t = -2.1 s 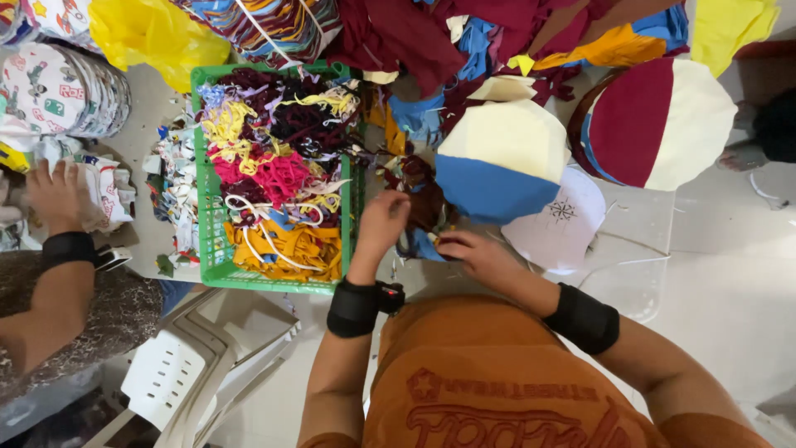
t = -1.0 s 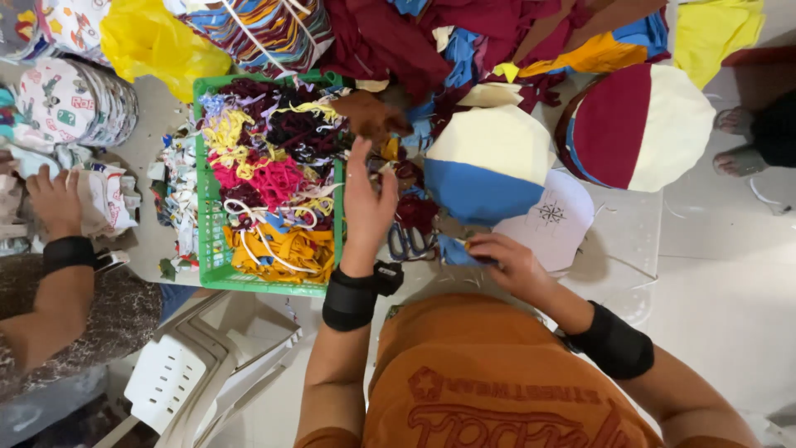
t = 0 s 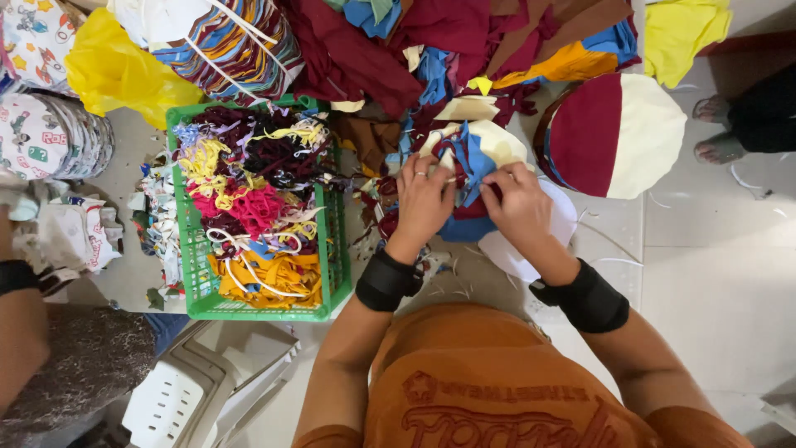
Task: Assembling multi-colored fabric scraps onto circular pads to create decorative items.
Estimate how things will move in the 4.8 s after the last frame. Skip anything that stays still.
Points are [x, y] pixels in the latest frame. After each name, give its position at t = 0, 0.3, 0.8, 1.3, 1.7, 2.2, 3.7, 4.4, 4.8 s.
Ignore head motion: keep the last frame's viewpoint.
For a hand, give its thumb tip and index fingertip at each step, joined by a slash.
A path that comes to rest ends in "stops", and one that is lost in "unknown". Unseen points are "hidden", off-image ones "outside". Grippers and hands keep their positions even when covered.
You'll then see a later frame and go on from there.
bunch of blue and maroon fabric scraps: [466, 162] [471, 168] [472, 161] [470, 164] [476, 166] [476, 167] [477, 173] stops
left hand: [455, 185]/[449, 169] [441, 184]/[433, 168] [450, 184]/[447, 176] [444, 192]/[440, 186] [456, 194]/[454, 182] [460, 211]/[457, 205] [445, 203]/[441, 197] [464, 205]/[451, 164] [466, 170]/[459, 138]
right hand: [482, 187]/[490, 181] [504, 173]/[509, 170] [511, 171]/[518, 169] [501, 179]/[504, 176] [482, 208]/[482, 197] [475, 218]/[477, 192] [491, 205]/[496, 192] [478, 216]/[490, 208] [495, 171]/[517, 143]

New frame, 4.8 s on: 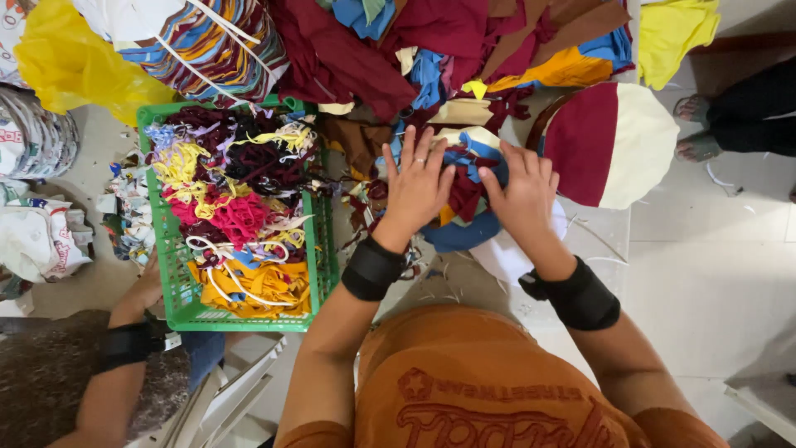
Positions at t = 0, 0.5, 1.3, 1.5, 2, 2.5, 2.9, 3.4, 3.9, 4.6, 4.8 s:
bunch of blue and maroon fabric scraps: [466, 174] [465, 181] [455, 185] [455, 187] [460, 194] stops
maroon fabric piece: hidden hidden hidden hidden hidden hidden hidden [406, 233] [397, 232] [403, 276] [410, 272]
left hand: [453, 170]/[445, 138] [451, 170]/[450, 162] [429, 200]/[428, 189] [433, 210]/[427, 198] [424, 198]/[420, 188] [450, 219]/[451, 188] [437, 219]/[433, 193] [401, 249]/[394, 233] [375, 234]/[378, 234] [393, 249]/[394, 253] [391, 229]/[386, 228]
right hand: [482, 171]/[504, 143] [484, 175]/[483, 165] [479, 196]/[480, 184] [469, 219]/[469, 210] [504, 206]/[510, 189] [495, 219]/[511, 210] [512, 223]/[512, 207] [434, 281]/[419, 258] [421, 276]/[409, 247] [419, 284]/[412, 269] [432, 283]/[429, 275]

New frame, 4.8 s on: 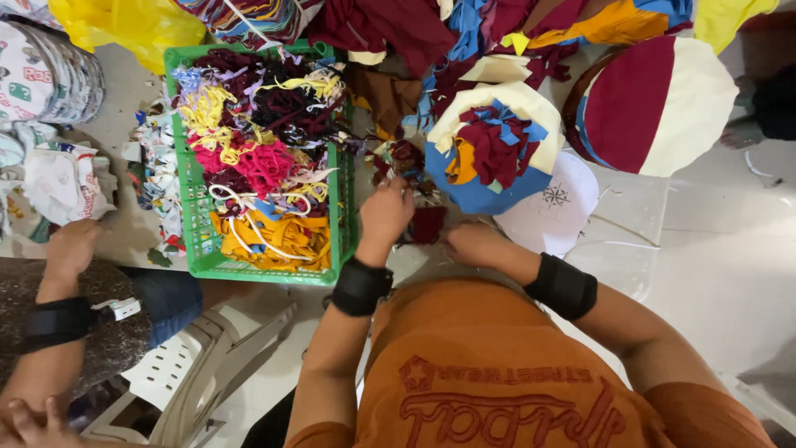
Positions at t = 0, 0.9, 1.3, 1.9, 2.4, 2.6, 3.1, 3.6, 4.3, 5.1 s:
bunch of blue and maroon fabric scraps: [495, 146] [495, 146] [495, 146] [495, 146] [495, 146] [495, 146] [495, 146] [509, 136] [504, 138] [502, 141]
bunch of small mixed fabric clippings: [402, 164] [387, 169] [436, 194] [504, 153] [504, 161] [503, 170] [502, 174] [493, 180] hidden hidden
left hand: [409, 191]/[403, 189] [391, 175]/[385, 169] [421, 189]/[417, 176] [471, 170]/[466, 163] [479, 177]/[479, 168] [475, 192]/[477, 181] [468, 161]/[467, 148] [479, 192]/[489, 148] [473, 188]/[473, 173] [471, 190]/[470, 188]
right hand: [447, 249]/[445, 241] [440, 248]/[431, 235] [434, 226]/[444, 169] [510, 166]/[516, 131] [524, 166]/[524, 152] [536, 174]/[538, 143] [507, 200]/[502, 191] [509, 181]/[517, 170] [519, 163]/[528, 158] [529, 196]/[522, 185]

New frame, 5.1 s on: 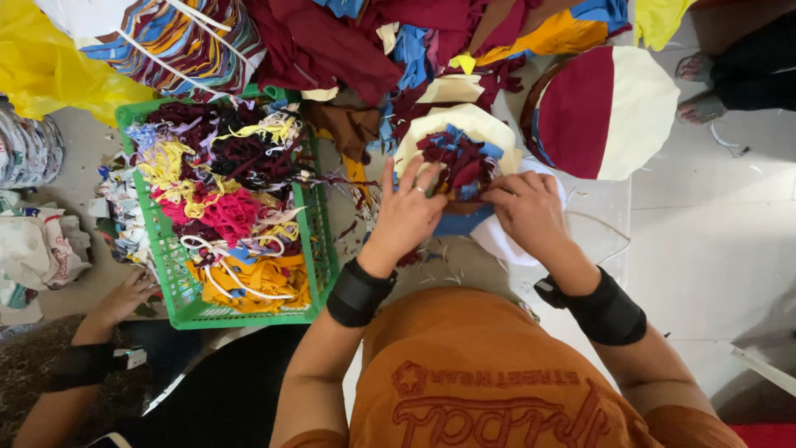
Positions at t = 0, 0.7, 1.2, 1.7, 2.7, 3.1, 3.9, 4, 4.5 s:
tangle of maroon and cream threads: [362, 193] hidden hidden hidden [380, 189] [390, 188] [416, 188] [417, 188] [422, 184]
left hand: [439, 206]/[438, 204] [410, 186]/[404, 180] [410, 190]/[409, 177] [417, 214]/[408, 203] [359, 192]/[352, 190] [427, 211]/[427, 201] [403, 192]/[399, 185] [401, 196]/[399, 183] [408, 186]/[404, 179]
right hand: [496, 205]/[488, 196] [459, 201]/[453, 178] [455, 224]/[457, 216] [447, 212]/[448, 183] [437, 216]/[431, 182] [430, 215]/[414, 174] [451, 193]/[449, 166] [438, 198]/[437, 171] [439, 190]/[438, 178]

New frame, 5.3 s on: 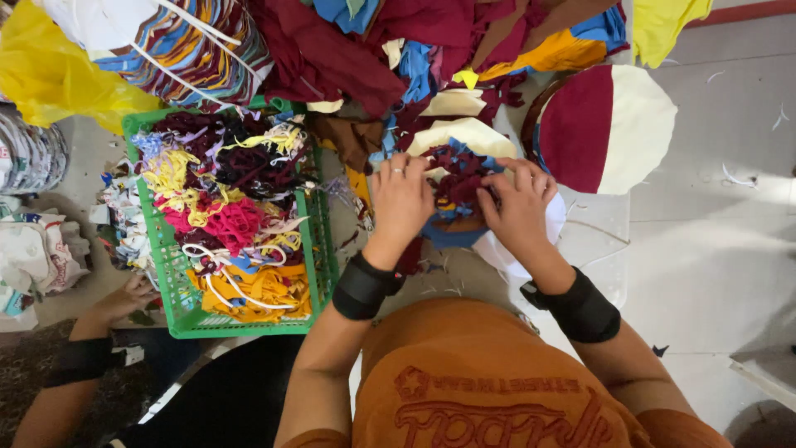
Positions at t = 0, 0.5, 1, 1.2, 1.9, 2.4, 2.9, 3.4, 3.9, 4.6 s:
left hand: [424, 178]/[421, 163] [450, 206]/[443, 173] [439, 209]/[433, 209] [433, 206]/[429, 203] [433, 227]/[420, 214] [434, 219]/[424, 195] [470, 222]/[479, 184] [423, 212]/[417, 199] [430, 220]/[430, 215] [413, 212]/[409, 206]
right hand: [481, 190]/[487, 181] [487, 162]/[495, 153] [464, 207]/[471, 200] [475, 211]/[478, 202] [495, 210]/[505, 194] [500, 208]/[508, 197] [487, 209]/[492, 203] [483, 202]/[487, 195] [499, 197]/[501, 186] [443, 236]/[446, 219]

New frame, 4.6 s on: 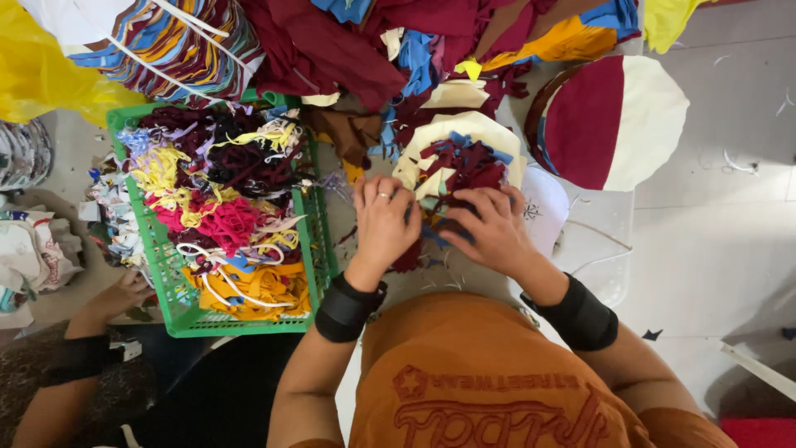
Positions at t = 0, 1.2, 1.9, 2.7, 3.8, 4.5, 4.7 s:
left hand: [415, 206]/[411, 200] [413, 178]/[407, 171] [424, 183]/[420, 175] [471, 199]/[465, 180] [469, 201]/[470, 185] [435, 183]/[435, 164] [437, 178]/[440, 159]
right hand: [445, 231]/[449, 213] [460, 216]/[475, 184] [498, 177]/[509, 151] [480, 188]/[486, 180] [516, 177]/[520, 174] [485, 189]/[483, 171] [464, 209]/[469, 172]

